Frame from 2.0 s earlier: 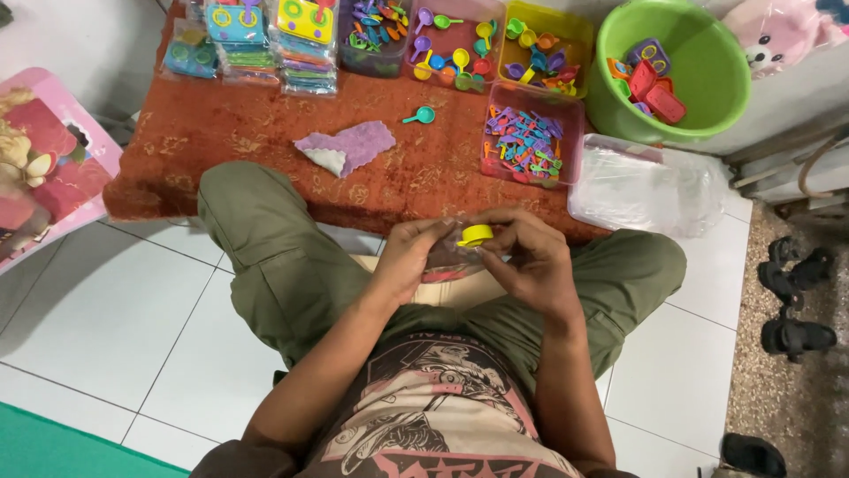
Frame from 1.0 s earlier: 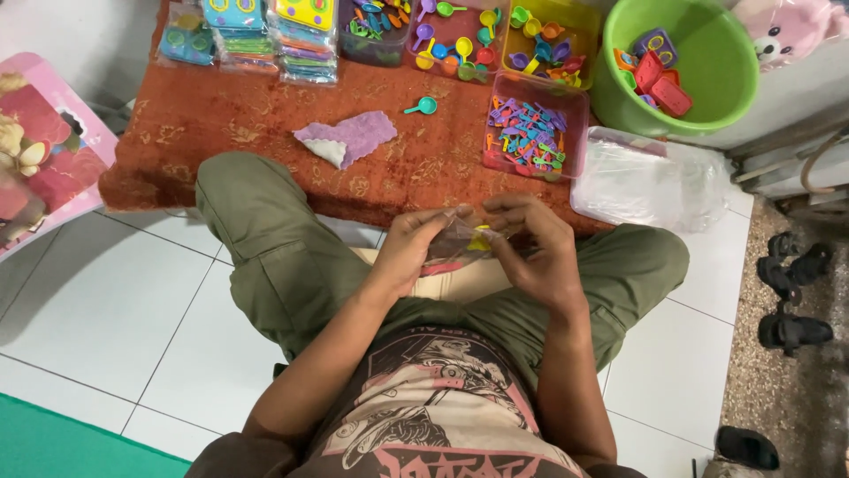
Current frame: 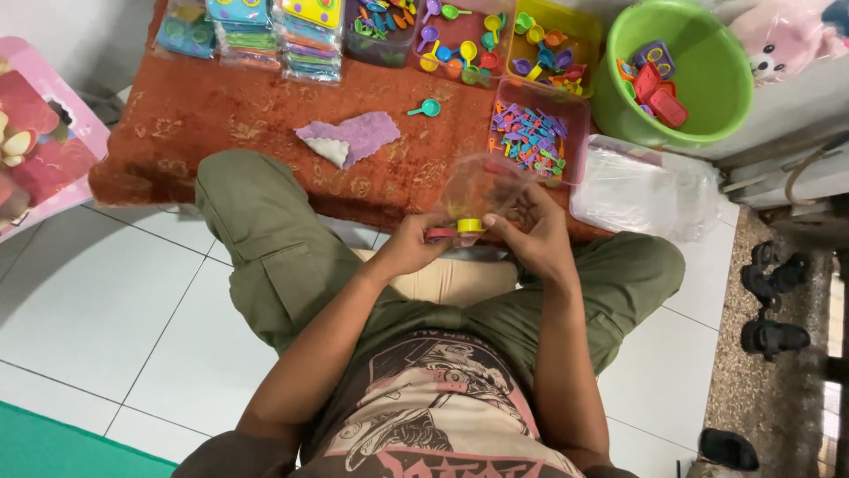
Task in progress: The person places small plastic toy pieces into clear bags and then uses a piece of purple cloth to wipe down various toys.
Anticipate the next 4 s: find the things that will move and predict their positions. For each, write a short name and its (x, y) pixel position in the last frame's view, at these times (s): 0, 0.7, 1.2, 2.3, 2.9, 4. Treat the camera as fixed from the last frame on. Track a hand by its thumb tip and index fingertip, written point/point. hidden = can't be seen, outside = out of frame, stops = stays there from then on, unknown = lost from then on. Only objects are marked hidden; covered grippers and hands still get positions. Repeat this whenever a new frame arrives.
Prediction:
clear plastic bag with pink toy stove: (475, 202) (479, 192) (438, 152) (462, 176) (473, 201) (480, 204)
yellow toy pot: (470, 226) (469, 222) (440, 189) (459, 216) (467, 233) (469, 239)
teal toy pan: (428, 108) (428, 108) (428, 108) (504, 51) (489, 144) (456, 221)
left hand: (470, 240)/(464, 234) (465, 238)/(466, 217) (437, 197)/(436, 175) (451, 226)/(452, 206) (459, 241)/(464, 215) (460, 246)/(464, 212)
right hand: (486, 217)/(496, 185) (487, 200)/(488, 199) (448, 135)/(445, 133) (512, 50)/(511, 55) (492, 145)/(500, 141) (463, 224)/(466, 198)

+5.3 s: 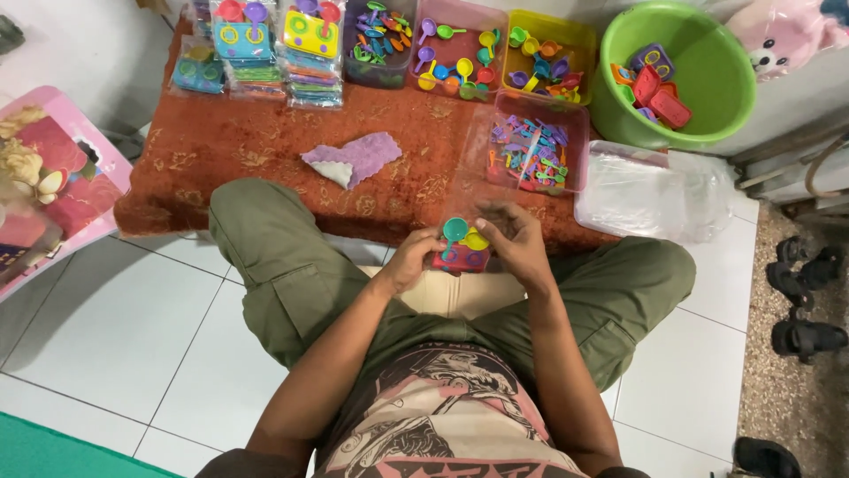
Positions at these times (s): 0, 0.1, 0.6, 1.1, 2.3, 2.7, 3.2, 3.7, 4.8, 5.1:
clear plastic bag with pink toy stove: (475, 206) (472, 206) (468, 205) (463, 200) (464, 204) (469, 198) (472, 208) (471, 206) (470, 206) (466, 228)
left hand: (448, 246)/(462, 234) (452, 242)/(466, 230) (446, 236)/(451, 235) (453, 232)/(458, 218) (458, 235)/(456, 225) (459, 234)/(456, 221) (461, 224)/(463, 214) (445, 222)/(446, 216) (438, 221)/(433, 213) (440, 222)/(442, 205)
right hand: (476, 220)/(479, 205) (481, 223)/(484, 211) (482, 222)/(487, 216) (484, 228)/(495, 209) (483, 230)/(484, 225) (480, 232)/(488, 220) (485, 231)/(492, 226) (489, 225)/(492, 222) (497, 224)/(508, 217) (494, 225)/(499, 213)

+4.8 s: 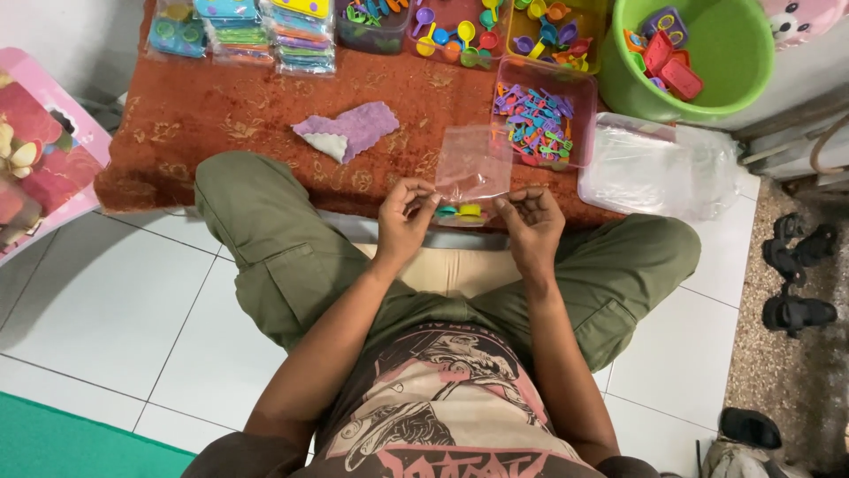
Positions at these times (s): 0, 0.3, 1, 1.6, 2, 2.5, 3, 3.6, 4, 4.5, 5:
clear plastic bag with pink toy stove: (471, 182) (467, 204) (466, 215) (462, 197) (458, 190) (311, 97) outside (179, 14) (172, 17) stops
yellow toy pot: (468, 210) (467, 206) (474, 212) (472, 190) (462, 176) (312, 80) outside outside outside hidden hidden
teal toy pan: (446, 210) (447, 204) (449, 209) (444, 193) (437, 183) (278, 85) outside outside stops
purple and white cloth: (346, 131) (346, 131) (346, 131) (346, 131) (346, 131) (346, 131) (346, 131) (346, 131) (346, 131) (362, 115) (374, 128)
left hand: (438, 197)/(432, 188) (440, 199)/(442, 180) (455, 216)/(441, 184) (461, 223)/(450, 194) (454, 209)/(443, 189) (292, 113)/(265, 94) outside (154, 3)/(153, 2) outside (341, 144)/(358, 112) (378, 134)/(373, 127)
right hand: (499, 200)/(511, 193) (496, 202)/(502, 189) (496, 199)/(500, 195) (480, 213)/(497, 182) (485, 199)/(495, 181) (441, 214)/(461, 183) (427, 237)/(453, 179) (429, 234)/(453, 176) (426, 234)/(452, 175) (436, 233)/(452, 171) (678, 59)/(683, 51)

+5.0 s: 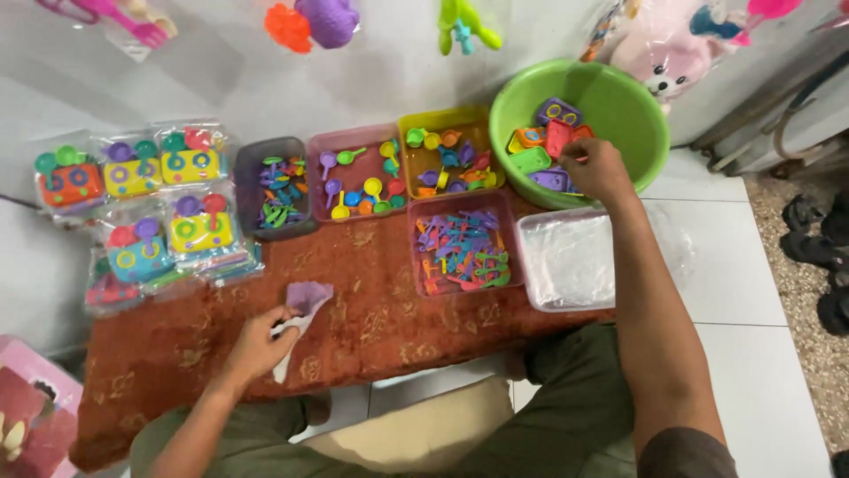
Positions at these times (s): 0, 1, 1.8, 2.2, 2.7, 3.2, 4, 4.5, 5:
purple and white cloth: (300, 316) (372, 290) (410, 286) (398, 275) (393, 275) (414, 295) (356, 376) (364, 362) (384, 344)
green toy stove: (531, 161) (465, 178) (366, 306) (377, 314) (387, 327) (356, 325) (347, 438) (365, 415) (367, 394)
left hand: (296, 333)/(290, 327) (346, 290)/(349, 275) (372, 299)/(375, 288) (380, 318)/(388, 294) (386, 327)/(398, 303) (364, 327)/(354, 291) (328, 406)/(348, 420) (355, 390)/(376, 397) (359, 404)/(378, 389)
right hand: (558, 161)/(560, 151) (471, 210)/(477, 205) (396, 287)/(401, 271) (398, 283)/(385, 257) (401, 269)/(402, 262) (416, 298)/(422, 306) (348, 420)/(341, 420) (361, 403)/(364, 366) (394, 389)/(386, 351)

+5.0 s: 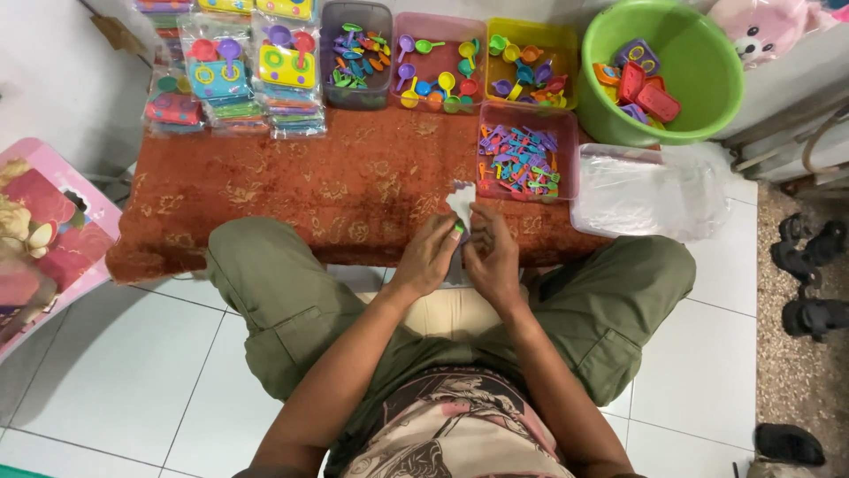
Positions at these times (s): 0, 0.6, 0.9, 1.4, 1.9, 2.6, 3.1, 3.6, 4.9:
purple and white cloth: (460, 208) (483, 234) (470, 244) (471, 257) (479, 234) (482, 245) (476, 264) stops
green toy stove: (456, 231) (466, 242) (461, 235) (451, 253) (456, 245) stops
left hand: (459, 229)/(467, 229) (466, 247)/(477, 230) (461, 232)/(473, 217) (458, 233)/(477, 213) (453, 220)/(470, 205) (448, 217)/(466, 210) (445, 217)/(464, 206) (449, 222)/(466, 207) (449, 225)/(465, 205)
right hand: (469, 242)/(475, 203) (478, 242)/(483, 232) (474, 235)/(477, 230) (456, 249)/(475, 222) (484, 229)/(484, 224) (473, 232)/(478, 222) (462, 240)/(458, 233) (456, 243)/(449, 237) (465, 232)/(461, 226)

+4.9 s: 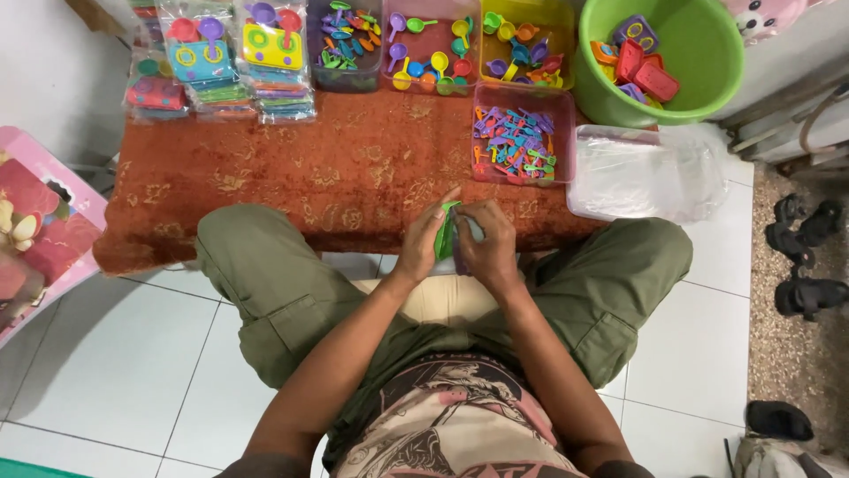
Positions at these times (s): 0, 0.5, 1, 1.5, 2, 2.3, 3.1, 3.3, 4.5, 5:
purple and white cloth: (466, 246) (455, 259) (453, 260) (451, 261) (453, 248) (450, 253) (447, 255) (447, 250) stops
green toy stove: (446, 230) (438, 223) (442, 223) (441, 221) (438, 220) stops
left hand: (443, 210)/(459, 190) (432, 198)/(457, 196) (435, 206)/(454, 188) (432, 200)/(453, 187) (428, 194)/(450, 192) (420, 188)/(442, 187) (417, 198)/(440, 183) (429, 200)/(446, 188) (413, 199)/(436, 186) (424, 200)/(443, 189)
right hand: (459, 217)/(454, 211) (442, 231)/(436, 225) (448, 224)/(441, 220) (439, 234)/(435, 224) (438, 231)/(430, 227) (434, 238)/(426, 235) (437, 234)/(433, 229) (429, 240)/(423, 234) (435, 244)/(429, 238) (434, 235)/(428, 231)

